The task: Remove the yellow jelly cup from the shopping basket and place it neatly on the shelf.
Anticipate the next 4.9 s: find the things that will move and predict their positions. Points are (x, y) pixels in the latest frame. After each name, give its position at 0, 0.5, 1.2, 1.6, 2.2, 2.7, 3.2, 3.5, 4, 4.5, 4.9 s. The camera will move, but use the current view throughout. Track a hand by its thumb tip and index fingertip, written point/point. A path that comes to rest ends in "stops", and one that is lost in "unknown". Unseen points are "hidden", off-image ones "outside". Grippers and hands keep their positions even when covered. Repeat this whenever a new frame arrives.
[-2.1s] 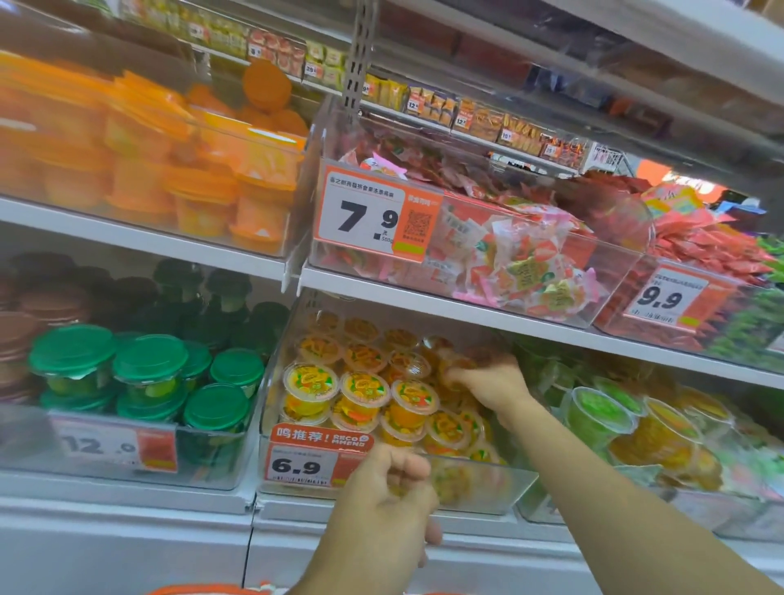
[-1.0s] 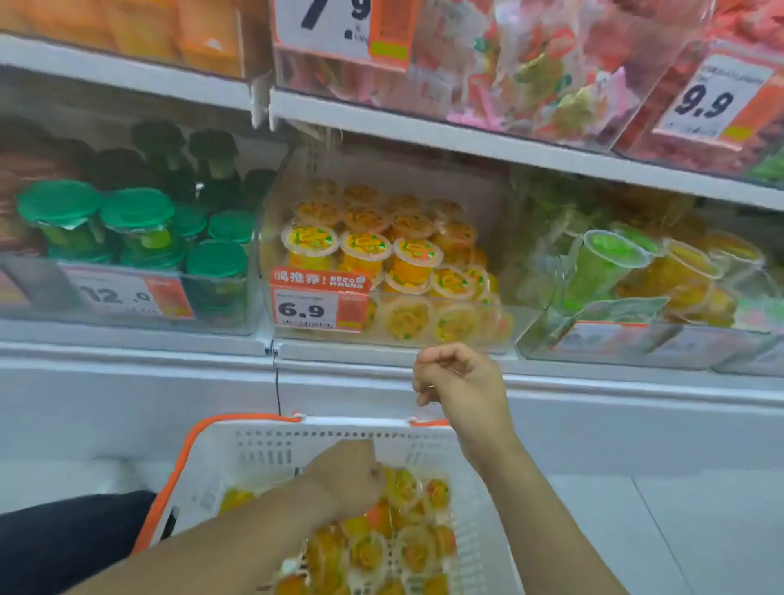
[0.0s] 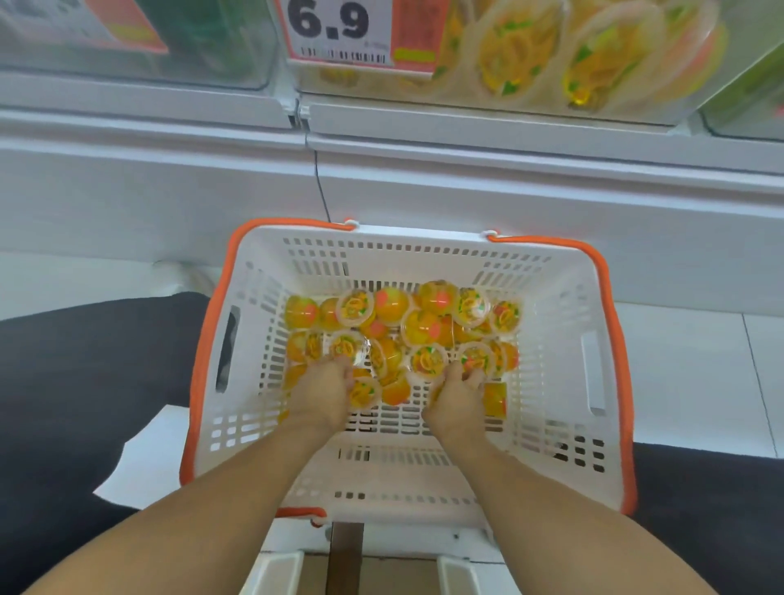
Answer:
yellow jelly cup: (442, 393) (440, 358) outside outside outside outside outside stops
yellow jelly cup: (336, 378) (380, 339) (523, 130) (485, 101) (527, 77) outside outside outside outside outside outside
left hand: (328, 387)/(346, 386) (364, 314)/(361, 322) (509, 47)/(544, 109) (485, 25)/(508, 90) outside/(571, 25) outside unknown
right hand: (430, 413)/(446, 377) (420, 358)/(418, 340) outside outside outside outside outside outside outside outside outside

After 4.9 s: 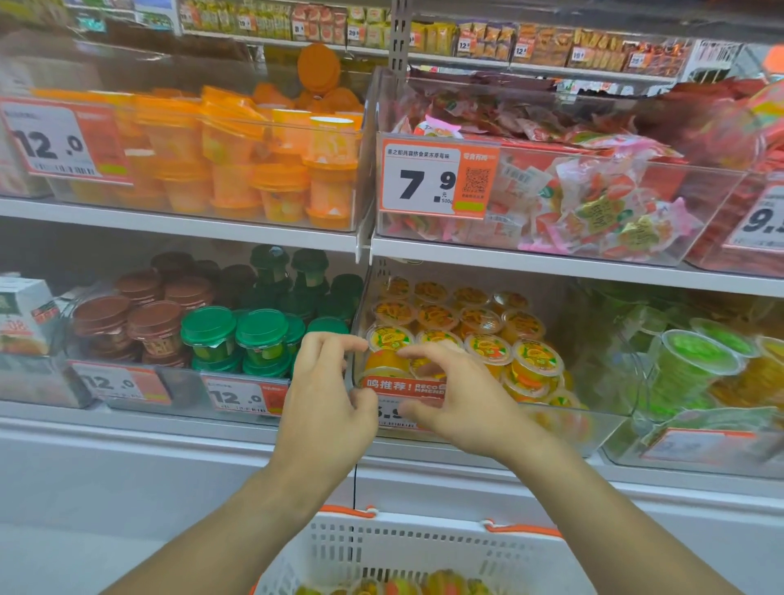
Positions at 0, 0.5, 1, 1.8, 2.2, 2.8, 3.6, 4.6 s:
yellow jelly cup: hidden outside outside outside outside (458, 531) (445, 375) hidden
yellow jelly cup: hidden hidden hidden outside outside (401, 576) (377, 487) (499, 422)
left hand: (364, 384)/(372, 346) outside/(385, 578) outside outside outside (434, 496)/(457, 509) (404, 437)/(410, 451) (472, 362)/(479, 377)
right hand: (396, 401)/(395, 350) (450, 586)/(447, 581) outside outside outside (439, 485)/(433, 477) (449, 359)/(451, 362) (500, 424)/(510, 401)

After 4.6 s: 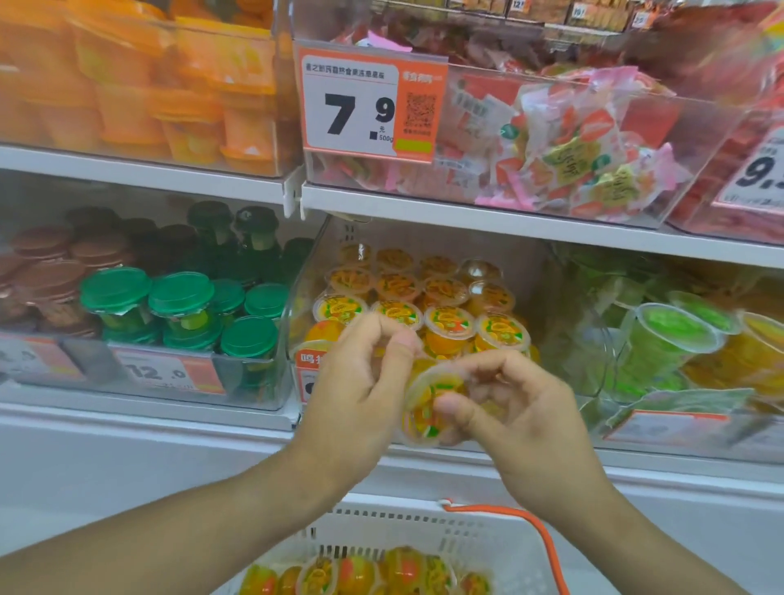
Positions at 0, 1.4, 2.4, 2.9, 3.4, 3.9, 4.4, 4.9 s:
yellow jelly cup: (435, 402) (456, 352) stops
yellow jelly cup: hidden hidden outside outside outside (474, 590) (538, 367) (518, 369)
yellow jelly cup: hidden hidden hidden hidden outside outside (472, 439) (437, 426)
left hand: (412, 332)/(421, 350) (338, 312)/(349, 295) outside outside outside outside (493, 454)/(494, 433) (451, 423)/(440, 406)
right hand: (438, 404)/(452, 379) (468, 361)/(476, 322) outside outside outside (449, 545)/(454, 581) (530, 382)/(536, 341) (517, 369)/(494, 326)

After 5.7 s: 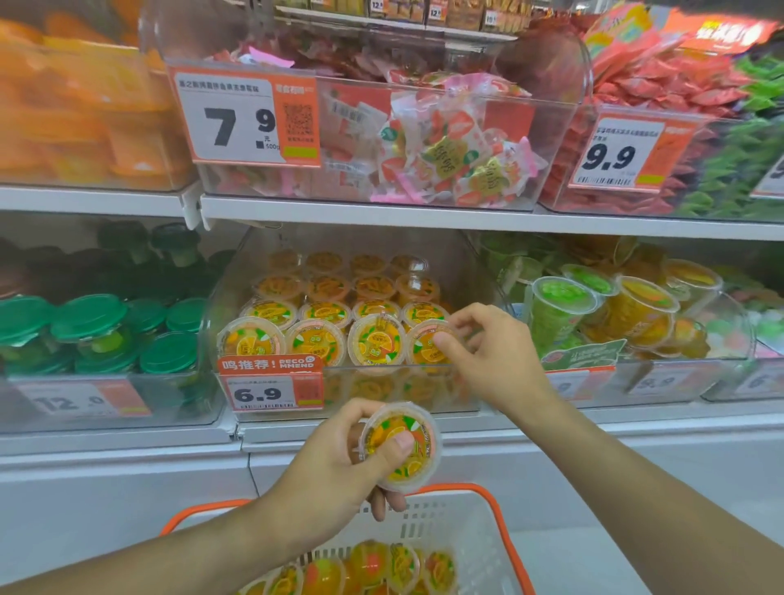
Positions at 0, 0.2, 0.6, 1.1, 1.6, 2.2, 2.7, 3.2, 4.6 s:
yellow jelly cup: (432, 346) (433, 347) (456, 351) (435, 348) (425, 344) stops
yellow jelly cup: (399, 447) (394, 438) (384, 398) (386, 425) (400, 428) (390, 379) (422, 280) (429, 259) (423, 260)
left hand: (410, 437)/(403, 421) (405, 429)/(399, 412) (398, 405)/(388, 356) (400, 424)/(391, 377) (413, 431)/(399, 382) (405, 380)/(394, 319) (361, 388)/(357, 328) (348, 367)/(342, 312) (350, 379)/(357, 362)
right hand: (436, 334)/(446, 328) (435, 331)/(447, 325) (454, 340)/(458, 316) (449, 328)/(449, 309) (428, 334)/(438, 315) (414, 373)/(407, 336) (444, 283)/(452, 282) (428, 254)/(440, 257) (441, 273)/(429, 257)

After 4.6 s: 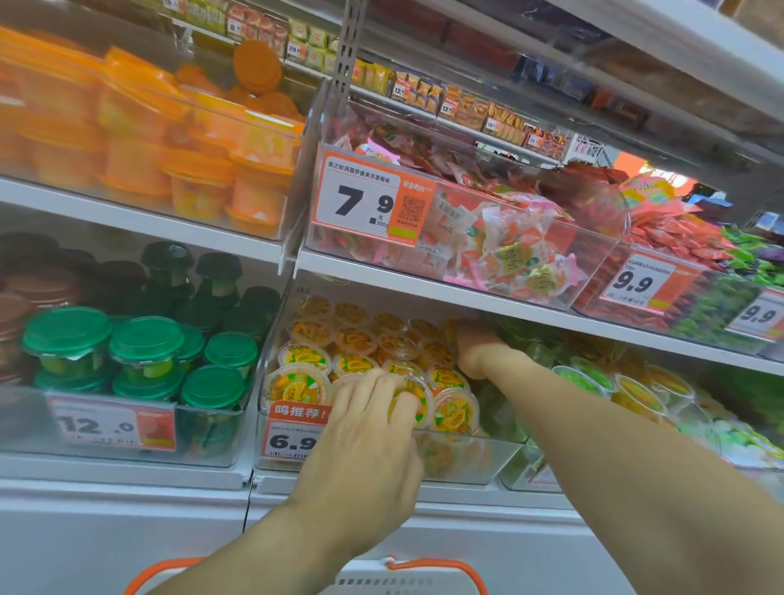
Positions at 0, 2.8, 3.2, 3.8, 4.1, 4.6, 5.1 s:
yellow jelly cup: hidden (445, 428) (485, 349) (470, 349) (466, 355) stops
yellow jelly cup: hidden (385, 500) (385, 506) (386, 515) (434, 468) (494, 400) (484, 363)
left hand: (411, 444)/(413, 428) (402, 405)/(433, 437) unknown
right hand: (465, 347)/(452, 329) (479, 420)/(454, 407) (469, 352)/(482, 343) (479, 355)/(467, 334) (448, 421)/(445, 409) (491, 410)/(504, 384) (482, 380)/(479, 364)

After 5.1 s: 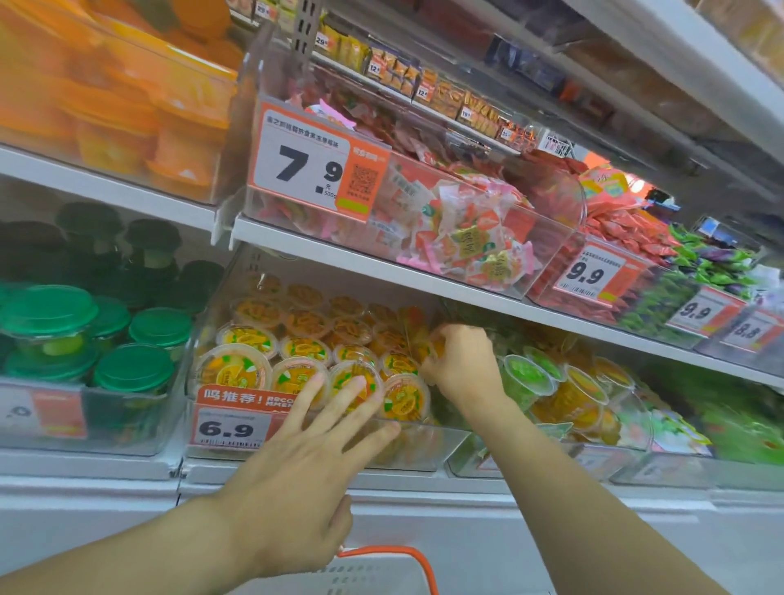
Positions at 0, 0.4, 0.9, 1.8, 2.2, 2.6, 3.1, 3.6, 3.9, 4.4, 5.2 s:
yellow jelly cup: (436, 348) (439, 365) stops
yellow jelly cup: hidden hidden outside outside outside outside (352, 549) (343, 397) (287, 313) (253, 296) (265, 294)
yellow jelly cup: hidden hidden hidden outside outside outside outside (211, 521) (210, 472) (249, 475) (254, 446)
left hand: (342, 517)/(387, 432) (357, 510)/(395, 474) outside outside outside outside (346, 510)/(354, 585) (278, 416)/(286, 483) (238, 400)/(254, 426) (264, 403)/(282, 424) (273, 386)/(302, 399)
right hand: (434, 366)/(432, 350) (434, 366)/(429, 353) (393, 584)/(388, 573) outside outside outside (334, 577)/(361, 537) (302, 406)/(369, 365) (270, 328)/(312, 297) (247, 322)/(270, 314) (257, 304)/(283, 295)

